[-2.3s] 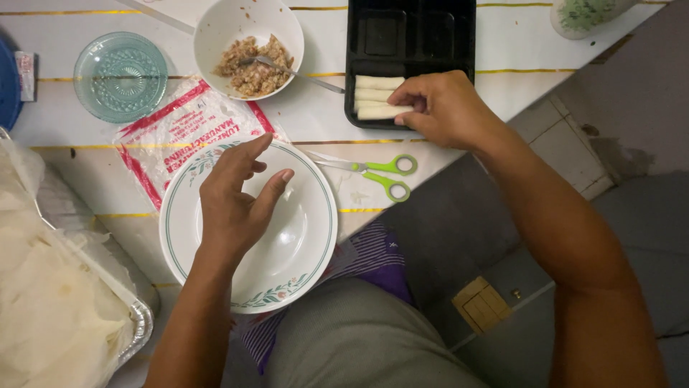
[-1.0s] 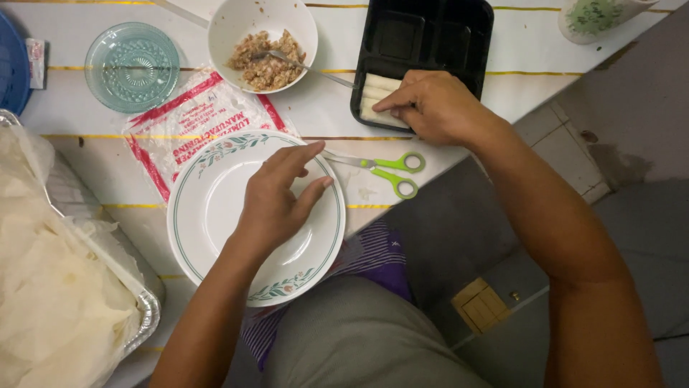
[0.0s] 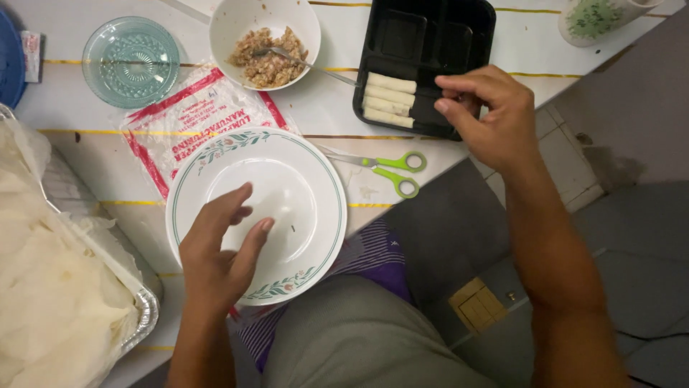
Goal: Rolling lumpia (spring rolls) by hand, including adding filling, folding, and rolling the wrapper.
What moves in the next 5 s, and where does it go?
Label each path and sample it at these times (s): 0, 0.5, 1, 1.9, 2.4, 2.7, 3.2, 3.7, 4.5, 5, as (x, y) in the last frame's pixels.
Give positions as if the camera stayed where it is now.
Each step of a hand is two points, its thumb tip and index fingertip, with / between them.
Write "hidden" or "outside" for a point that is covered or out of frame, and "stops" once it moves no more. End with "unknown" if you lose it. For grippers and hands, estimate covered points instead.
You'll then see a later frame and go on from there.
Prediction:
left hand: (266, 221)/(248, 189) (225, 265)/(203, 243) (231, 274)/(208, 264) (223, 287)/(197, 275) (217, 310)/(191, 295) outside/(158, 373) outside (30, 246)/outside outside outside
right hand: (437, 100)/(439, 80) (441, 102)/(427, 91) (472, 75)/(467, 62) (355, 143)/(357, 125) (248, 212)/(244, 193) (229, 233)/(216, 220) (262, 227)/(255, 217) (267, 228)/(262, 214) (267, 231)/(262, 217) (267, 234)/(260, 215)

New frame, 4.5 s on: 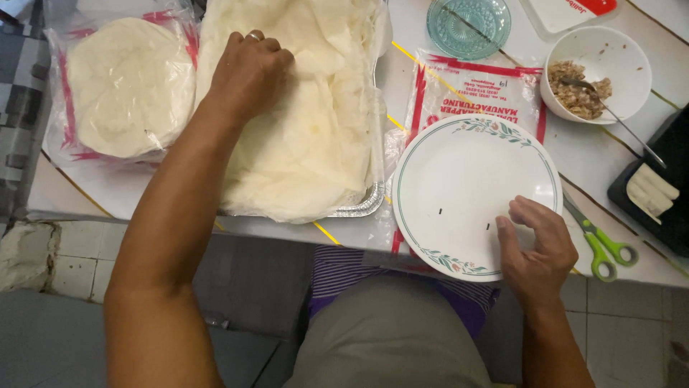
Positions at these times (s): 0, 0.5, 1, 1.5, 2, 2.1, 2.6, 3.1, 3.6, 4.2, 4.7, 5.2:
thin lumpia wrapper: hidden (309, 43) (362, 68) (480, 171) (493, 197) (493, 196) (507, 195) (480, 219) (476, 202) (470, 197) (467, 195) (482, 220)
left hand: (269, 70)/(271, 78) (274, 28)/(281, 29) (358, 31)/(373, 21) (466, 142)/(478, 106) (459, 182)/(467, 147) (461, 181)/(467, 149) (449, 173)/(475, 161) (452, 190)/(481, 173) (453, 277)/(453, 245) (439, 280)/(443, 244) (435, 282)/(442, 244) (467, 285)/(473, 237)
right hand: (502, 218)/(514, 205) (501, 220)/(515, 202) (488, 213)/(504, 182) (491, 191)/(501, 174) (523, 200)/(530, 206) (526, 200)/(532, 206) (548, 208)/(556, 205) (492, 261)/(489, 241) (496, 242)/(514, 207) (523, 186)/(534, 162) (531, 180)/(535, 162) (539, 238)/(571, 208)

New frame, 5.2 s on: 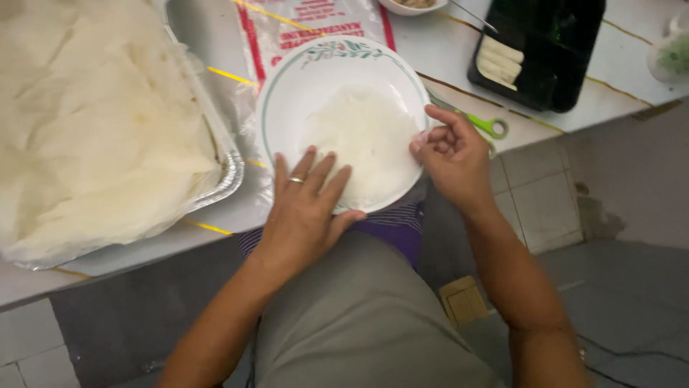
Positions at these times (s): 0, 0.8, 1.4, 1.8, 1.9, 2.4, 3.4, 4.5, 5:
thin lumpia wrapper: (363, 148) (376, 139) stops
green-handled scissors: (472, 119) (472, 119) (491, 134) (486, 162) (472, 174) (448, 186) (442, 183) stops
left hand: (365, 217)/(352, 169) (435, 200)/(429, 150) (436, 200)/(433, 149) (437, 199)/(431, 147) (437, 199)/(431, 147) (429, 198)/(429, 147) (423, 197)/(427, 148) stops
right hand: (416, 143)/(433, 103) (490, 144)/(494, 131) (489, 164)/(501, 142) (469, 195)/(480, 173) (460, 214)/(470, 188) (442, 228)/(452, 202) (437, 221)/(437, 201) (437, 220)/(431, 202) (436, 219)/(429, 202)

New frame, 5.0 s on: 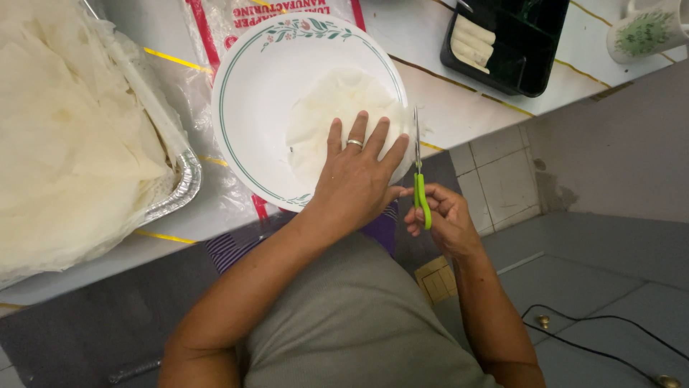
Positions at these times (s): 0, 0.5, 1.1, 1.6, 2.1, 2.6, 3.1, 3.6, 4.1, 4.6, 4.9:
thin lumpia wrapper: (349, 129) (349, 129) (348, 129) (311, 117) (316, 106) (316, 106) (316, 106) (304, 97) (310, 105) stops
green-handled scissors: (419, 174) (417, 174) (444, 151) (449, 83) (444, 80) stops
left hand: (401, 193)/(404, 140) (401, 193)/(404, 140) (402, 196)/(403, 142) (325, 135)/(336, 106) (285, 193)/(288, 170) (310, 196)/(293, 170) (308, 200)/(287, 171) (324, 213)/(296, 177) (322, 211)/(289, 168) (322, 212)/(293, 171) (325, 215)/(297, 172)
right hand: (416, 210)/(407, 192) (414, 211)/(407, 193) (438, 188)/(442, 163) (455, 119)/(470, 86) (457, 115)/(464, 93) (336, 160)/(328, 147) (348, 154)/(341, 129) (332, 147)/(326, 129) (367, 124)/(345, 115) (361, 122)/(347, 121) (362, 118)/(353, 117)

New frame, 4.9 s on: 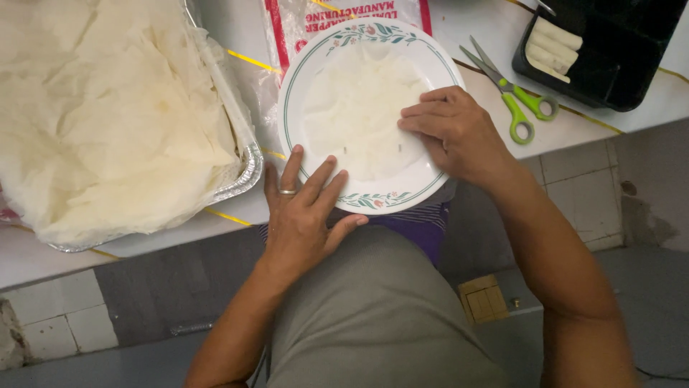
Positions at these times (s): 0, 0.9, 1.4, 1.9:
right hand: (414, 127)/(405, 124) (438, 111)/(428, 98) (441, 110)/(437, 98) (397, 120)/(391, 117)

